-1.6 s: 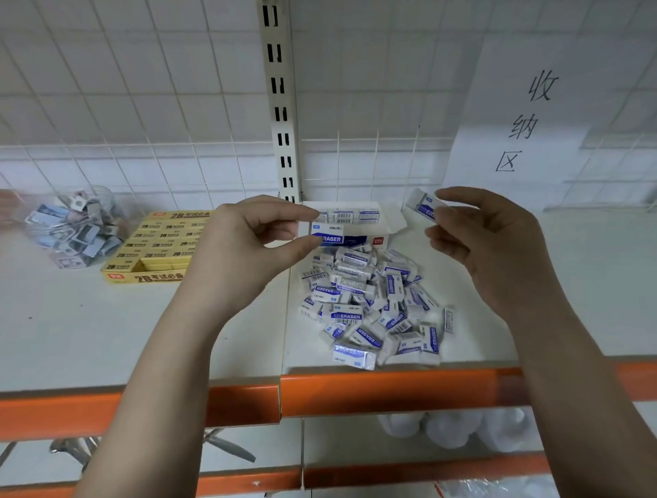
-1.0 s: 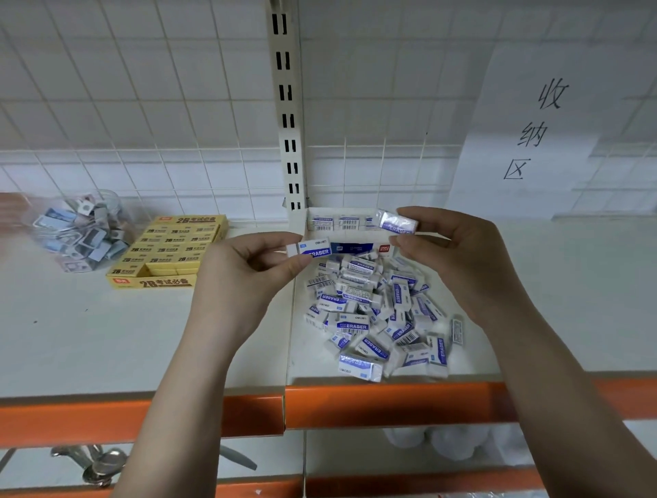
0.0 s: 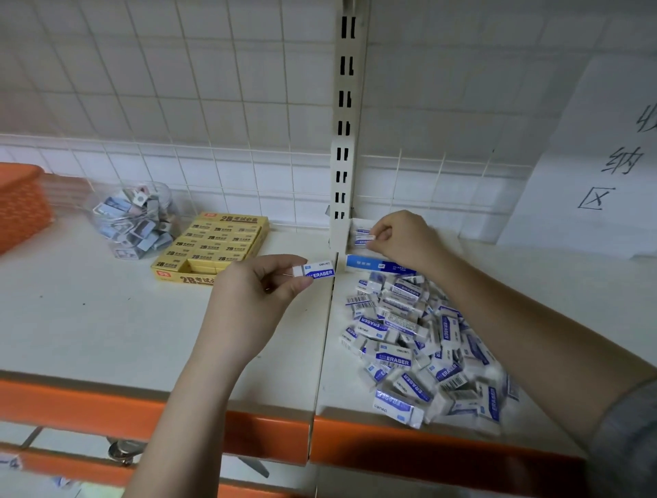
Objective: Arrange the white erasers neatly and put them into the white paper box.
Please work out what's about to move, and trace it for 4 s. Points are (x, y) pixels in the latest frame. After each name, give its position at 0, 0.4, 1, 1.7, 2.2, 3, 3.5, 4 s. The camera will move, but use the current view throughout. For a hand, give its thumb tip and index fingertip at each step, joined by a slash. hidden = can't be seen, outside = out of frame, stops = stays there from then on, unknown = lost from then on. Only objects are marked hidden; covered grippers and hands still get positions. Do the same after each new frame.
white eraser with blue sleeve: (315, 270) (326, 240) (367, 238) (370, 238) (365, 243) stops
white eraser with blue sleeve: hidden hidden hidden (451, 304) (453, 308) (473, 294) (446, 309) (462, 285)
white eraser with blue sleeve: (358, 300) (358, 300) (358, 300) (358, 300) (357, 300) (352, 294) (346, 315) (327, 326)
left hand: (309, 276)/(310, 262) (317, 242)/(314, 235) (363, 229)/(364, 221) (360, 229)/(365, 237) (359, 312)/(365, 289) (363, 306)/(358, 293) (339, 295)/(346, 298) (337, 336)/(343, 316)
right hand: (366, 243)/(370, 235) (374, 243)/(369, 241) (436, 261)/(428, 260) (441, 310)/(437, 300) (465, 306)/(442, 290) (470, 303)/(469, 255) (434, 303)/(450, 280) (439, 291)/(445, 317)

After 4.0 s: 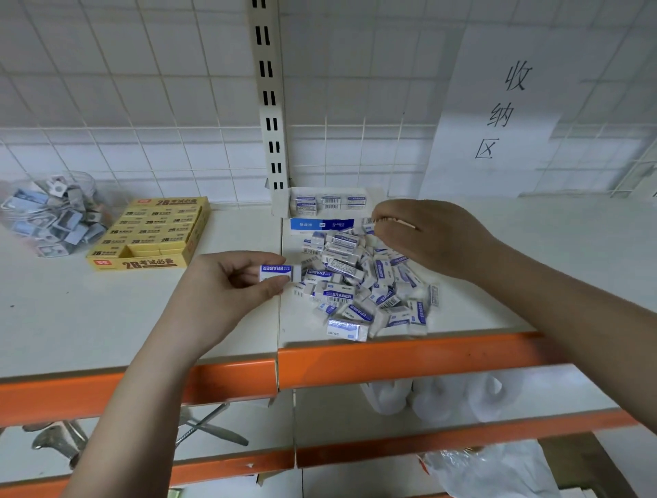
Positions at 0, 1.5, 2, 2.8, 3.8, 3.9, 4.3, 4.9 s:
white eraser with blue sleeve: (385, 220) (357, 197) (330, 205) (333, 197) stops
white eraser with blue sleeve: (278, 272) (291, 245) (283, 217) (330, 196) (333, 208) stops
white eraser with blue sleeve: (382, 271) (382, 271) (382, 271) (382, 271) (384, 272) (384, 268) (389, 221) (375, 204)
left hand: (288, 279)/(291, 261) (292, 243)/(297, 217) (282, 211)/(290, 191) (333, 203)/(339, 190) (324, 206)/(333, 197) (326, 203)/(333, 196) (325, 203)/(332, 204) (328, 305)/(328, 281)
right hand: (368, 228)/(376, 249) (353, 199)/(351, 191) (334, 211)/(332, 202) (369, 234)/(360, 239) (377, 285)/(360, 259) (377, 279)/(363, 257) (378, 241)/(375, 198) (367, 218)/(364, 182)

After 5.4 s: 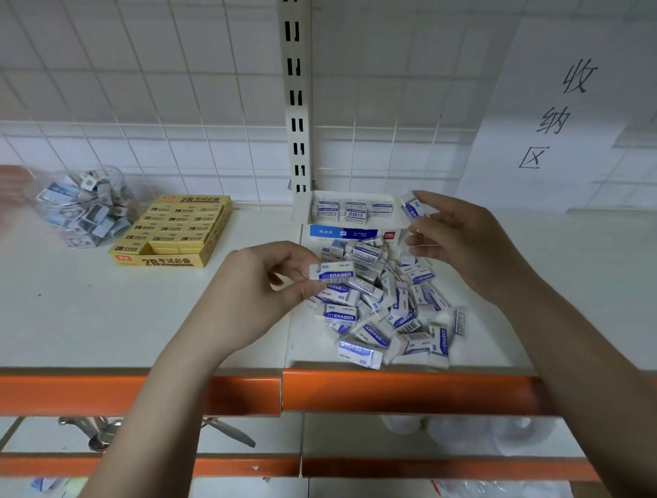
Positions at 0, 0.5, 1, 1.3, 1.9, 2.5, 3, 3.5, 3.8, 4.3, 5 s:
white eraser with blue sleeve: (413, 207) (386, 207) (381, 209) (381, 210) (383, 208) hidden hidden hidden hidden hidden hidden
white eraser with blue sleeve: (334, 272) (326, 249) (308, 239) (308, 236) (344, 195) (383, 208) (383, 213) stops
white eraser with blue sleeve: hidden hidden hidden hidden hidden hidden (411, 338) (415, 335) (407, 312) (419, 261) (423, 220)
white eraser with blue sleeve: (364, 287) (364, 287) (364, 287) (364, 287) (364, 287) (364, 287) (364, 287) (364, 287) (364, 287) (364, 287) (347, 273)
left hand: (327, 286)/(323, 272) (323, 259)/(315, 245) (301, 257)/(296, 240) (300, 253)/(296, 237) (336, 205)/(333, 192) (374, 212)/(370, 203) (376, 203)/(372, 200) (373, 206)/(373, 205) (368, 203)/(367, 205) (355, 248)/(358, 248) (343, 271)/(347, 270)
right hand: (415, 219)/(407, 188) (388, 211)/(390, 202) (379, 210)/(382, 206) (380, 209)/(386, 205) (408, 238)/(404, 237) (409, 348)/(404, 322) (402, 351)/(393, 326) (404, 347)/(404, 334) (409, 324)/(416, 312) (414, 250)/(405, 233) (434, 215)/(425, 210)

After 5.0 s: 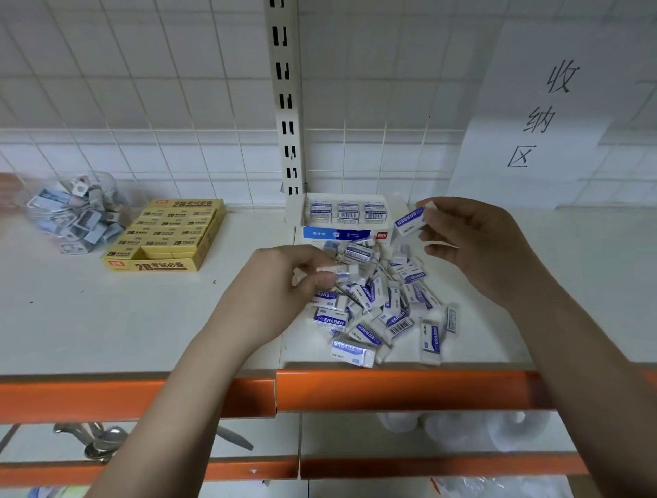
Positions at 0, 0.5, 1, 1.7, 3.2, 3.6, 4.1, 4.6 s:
white eraser with blue sleeve: (413, 220) (385, 228) (319, 210) (319, 217) (314, 219) (314, 219) hidden hidden
white eraser with blue sleeve: (339, 273) (276, 265) (258, 265) (246, 267) (272, 219) (308, 186) (318, 212) (320, 220)
left hand: (335, 272)/(339, 270) (278, 276)/(275, 260) (263, 274)/(261, 251) (252, 277)/(250, 254) (269, 217)/(274, 208) (300, 189)/(302, 176) (328, 204)/(333, 198) (327, 210)/(335, 210)
right hand: (423, 214)/(414, 210) (380, 215)/(355, 208) (328, 210)/(323, 207) (321, 222)/(315, 214) (356, 226)/(348, 224) (346, 275)/(345, 264) (345, 274)/(350, 264) (349, 271)/(354, 267)

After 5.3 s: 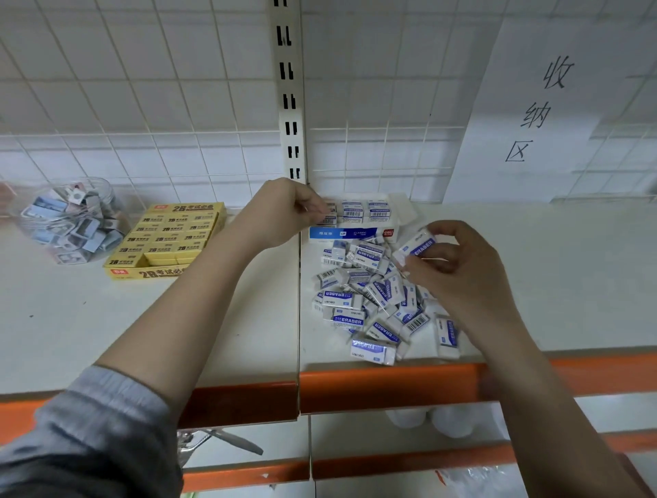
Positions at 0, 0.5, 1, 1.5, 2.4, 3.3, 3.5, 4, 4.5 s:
white eraser with blue sleeve: (415, 246) (417, 261) (417, 255) (373, 205) (353, 222) (354, 222) hidden hidden hidden
white eraser with blue sleeve: (330, 277) (332, 275) (318, 270) (296, 271) (283, 262) (337, 200) (357, 207) (351, 214) (354, 220)
white eraser with blue sleeve: hidden hidden hidden hidden hidden hidden hidden (394, 284) (405, 270)
left hand: (319, 214)/(327, 211) (328, 283)/(325, 276) (299, 263)/(308, 265) (286, 276)/(297, 259) (281, 271)/(283, 249) (332, 199)/(329, 187) (355, 207)/(348, 197) (345, 217)/(341, 213) (334, 200)/(334, 201)
right hand: (402, 255)/(416, 231) (405, 272)/(409, 244) (406, 263)/(411, 246) (372, 212)/(370, 197) (350, 225)/(358, 217) (396, 248)/(389, 245) (392, 285)/(390, 274) (375, 294)/(385, 258) (400, 272)/(394, 261)

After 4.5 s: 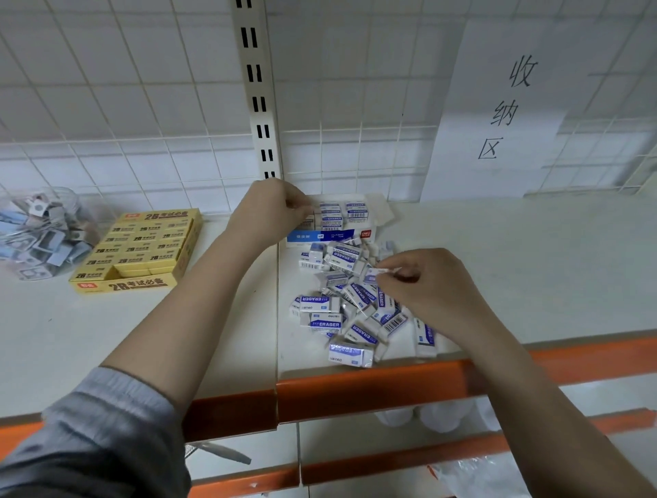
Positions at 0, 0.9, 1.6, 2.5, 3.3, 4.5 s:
white eraser with blue sleeve: (382, 271) (403, 210) (354, 214) (354, 219) hidden hidden
white eraser with blue sleeve: (337, 281) (310, 271) (280, 276) (276, 263) (358, 213) hidden
left hand: (310, 203)/(310, 204) (309, 273)/(297, 256) (281, 280)/(278, 267) (275, 266)/(268, 253) (358, 213)/(352, 207) (342, 256)/(349, 244)
right hand: (376, 273)/(370, 262) (400, 222)/(404, 205) (355, 217)/(360, 206) (363, 218)/(361, 222) (411, 306)/(412, 289) (441, 300)/(433, 286)

